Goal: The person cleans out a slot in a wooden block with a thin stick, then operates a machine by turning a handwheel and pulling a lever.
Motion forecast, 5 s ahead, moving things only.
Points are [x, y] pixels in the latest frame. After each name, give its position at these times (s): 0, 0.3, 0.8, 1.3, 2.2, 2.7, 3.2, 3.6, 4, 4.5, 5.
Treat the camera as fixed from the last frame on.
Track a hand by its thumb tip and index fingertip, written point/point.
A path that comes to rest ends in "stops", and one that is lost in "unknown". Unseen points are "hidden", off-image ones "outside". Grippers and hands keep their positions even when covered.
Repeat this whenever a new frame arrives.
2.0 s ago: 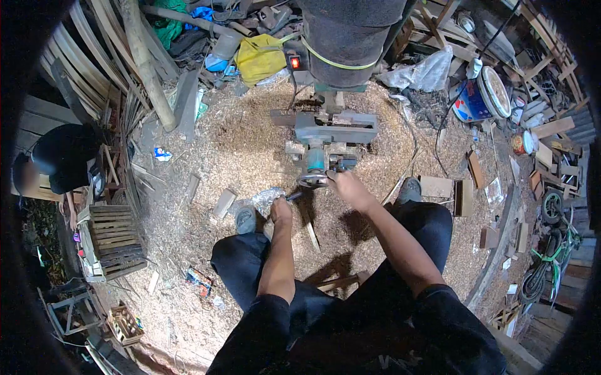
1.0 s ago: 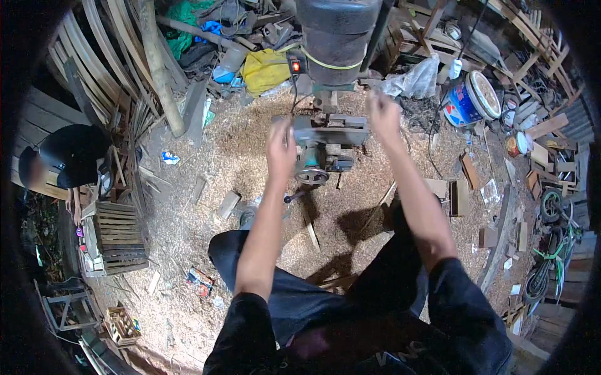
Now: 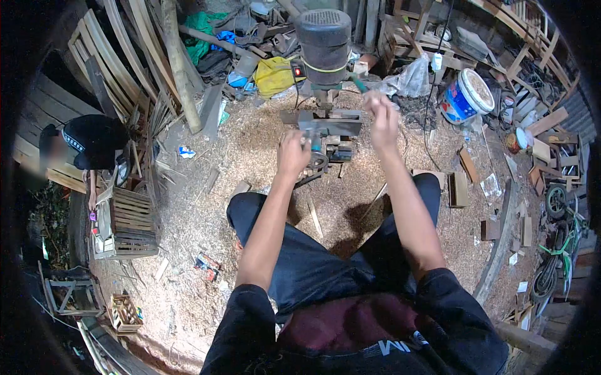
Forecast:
teal feed lever with black grip: [364, 89] [358, 90] [359, 104] [356, 117] [354, 127] [355, 123] [362, 51] [353, 48] [353, 48] [353, 48] [359, 31]
left hand: [308, 142]/[304, 132] [313, 165]/[310, 150] [312, 162]/[310, 149] [313, 160]/[309, 149] [315, 154]/[313, 147] [314, 162]/[311, 149] [315, 161]/[312, 152] [298, 181]/[292, 169] [304, 200]/[295, 182] [305, 193]/[300, 183] [294, 49]/[280, 32]
right hand: [379, 95]/[368, 104] [360, 87]/[363, 107] [360, 133]/[367, 130] [355, 153]/[362, 149] [349, 163]/[358, 158] [353, 157]/[358, 151] [374, 32]/[373, 26] [326, 149]/[325, 142] [321, 155]/[319, 147] [320, 153]/[318, 150] [365, 11]/[373, 17]

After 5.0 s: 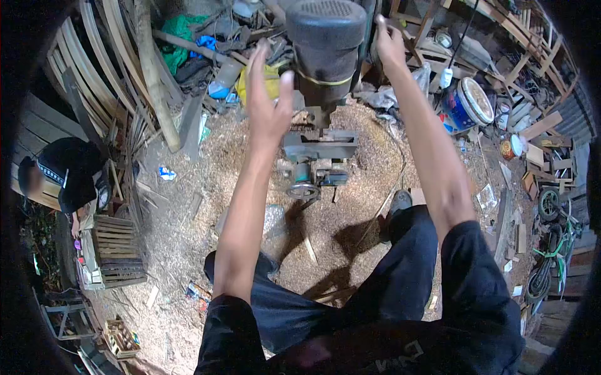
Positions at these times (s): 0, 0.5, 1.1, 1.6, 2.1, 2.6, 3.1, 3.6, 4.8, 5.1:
teal feed lever with black grip: [367, 42] [370, 44] [390, 125] [367, 128] [360, 147] [357, 150] [355, 149] [353, 150] [390, 92] [364, 61]
left hand: [288, 73]/[269, 46] [340, 49]/[332, 16] [312, 171]/[307, 154] [307, 187]/[303, 181] [308, 189]/[304, 182] [308, 189]/[304, 183] [307, 190]/[305, 184] [307, 190]/[305, 183] [307, 202]/[300, 183] [300, 212]/[295, 202]
right hand: [377, 18]/[383, 25] outside [398, 85]/[390, 127] [372, 153]/[383, 151] [363, 189]/[370, 184] [356, 193]/[366, 184] [352, 194]/[361, 189] [348, 195]/[356, 189] [395, 99]/[398, 84] [363, 116]/[363, 110]

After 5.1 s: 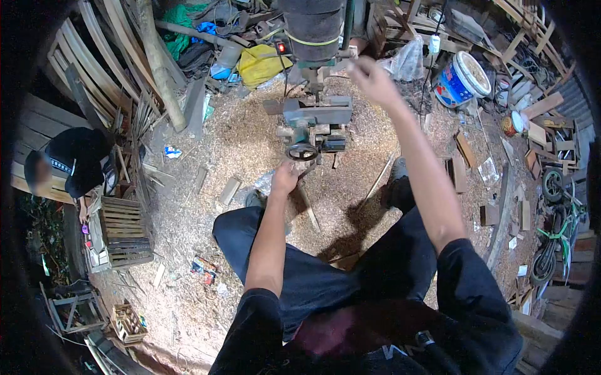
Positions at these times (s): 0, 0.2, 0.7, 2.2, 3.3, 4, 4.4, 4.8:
teal feed lever with black grip: [349, 23] [349, 23] [349, 23] hidden [348, 15] [352, 6] [358, 17] [362, 30]
metal handwheel: [301, 151] [301, 151] [300, 148] [310, 152] [320, 145] [321, 152] stops
short metal lever with black ball knob: [303, 172] [297, 170] [292, 171] [299, 169] [326, 167] stops
left hand: [299, 170]/[294, 162] [290, 175]/[285, 170] [293, 178]/[287, 178] [290, 168]/[288, 176] [325, 138]/[326, 135] [324, 15]/outside [327, 49]/[308, 9] [321, 57]/[307, 15]
right hand: [347, 68]/[349, 66] [327, 147]/[328, 141] [310, 148]/[308, 142] [320, 148]/[317, 143] outside outside outside outside/[366, 7]

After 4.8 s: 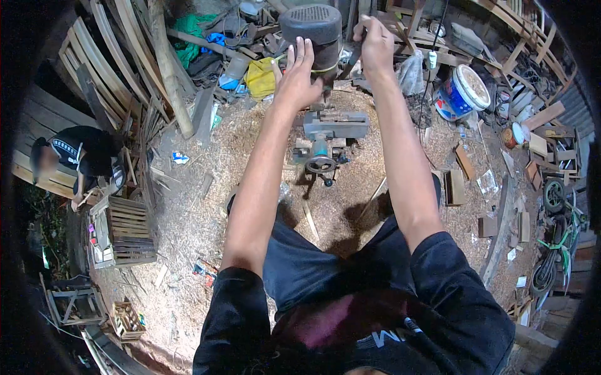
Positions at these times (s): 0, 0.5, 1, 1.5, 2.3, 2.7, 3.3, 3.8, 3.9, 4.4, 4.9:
teal feed lever with black grip: [355, 54] [362, 85] [355, 68] [358, 97] [351, 120] [349, 126] [348, 126] [354, 52] [351, 47] stops
left hand: [319, 78]/[307, 39] [325, 79]/[306, 43] [311, 113]/[302, 91] [320, 160]/[318, 158] [318, 158]/[317, 156] [320, 158]/[318, 155] [319, 162]/[319, 151] [315, 169]/[313, 153] [315, 171]/[313, 155] [311, 172]/[306, 156] [312, 173]/[308, 156]
right hand: [367, 17]/[358, 33] [368, 65]/[362, 76] [337, 62]/[356, 71] [357, 115]/[366, 115] [348, 157]/[356, 157] [343, 163]/[351, 164] [344, 166]/[350, 161] [355, 13]/[358, 21] [352, 2]/outside [321, 178]/[332, 178] [331, 181]/[336, 184]

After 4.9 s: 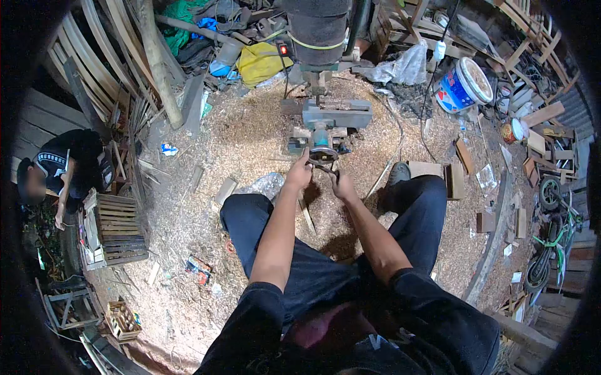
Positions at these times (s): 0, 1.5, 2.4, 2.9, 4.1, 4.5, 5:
teal feed lever with black grip: [355, 26] [361, 26] [368, 76] [365, 73] [353, 115] stops
left hand: [311, 166]/[306, 148] [334, 38]/outside [332, 48]/[306, 6] [319, 148]/[315, 140] [321, 153]/[318, 148] [322, 151]/[319, 146] [322, 153]/[318, 142]
right hand: [330, 174]/[335, 177] outside [414, 61]/[382, 85] [361, 83]/[374, 92] [348, 158]/[356, 153] [343, 154]/[352, 150] [348, 156]/[356, 140]

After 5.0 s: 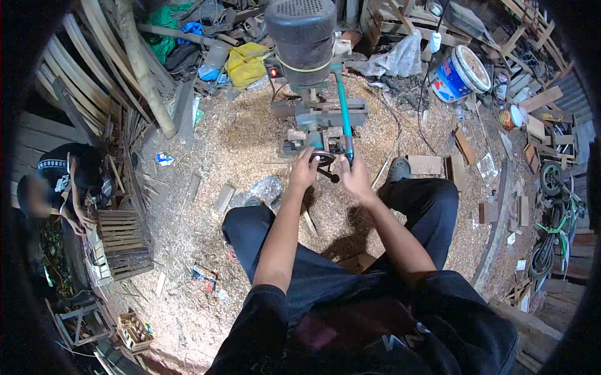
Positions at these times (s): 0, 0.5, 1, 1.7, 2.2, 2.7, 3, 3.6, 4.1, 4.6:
teal feed lever with black grip: [345, 112] [346, 22] [341, 17] [341, 17] [342, 11] [349, 13] [354, 14] [355, 38] [359, 66] [355, 66]
left hand: [317, 157]/[313, 147] [316, 169]/[306, 149] [317, 173]/[305, 149] [307, 144]/[300, 131] outside unknown
right hand: [344, 161]/[352, 143] outside [326, 176]/[330, 173] [347, 130]/[355, 125] outside unknown

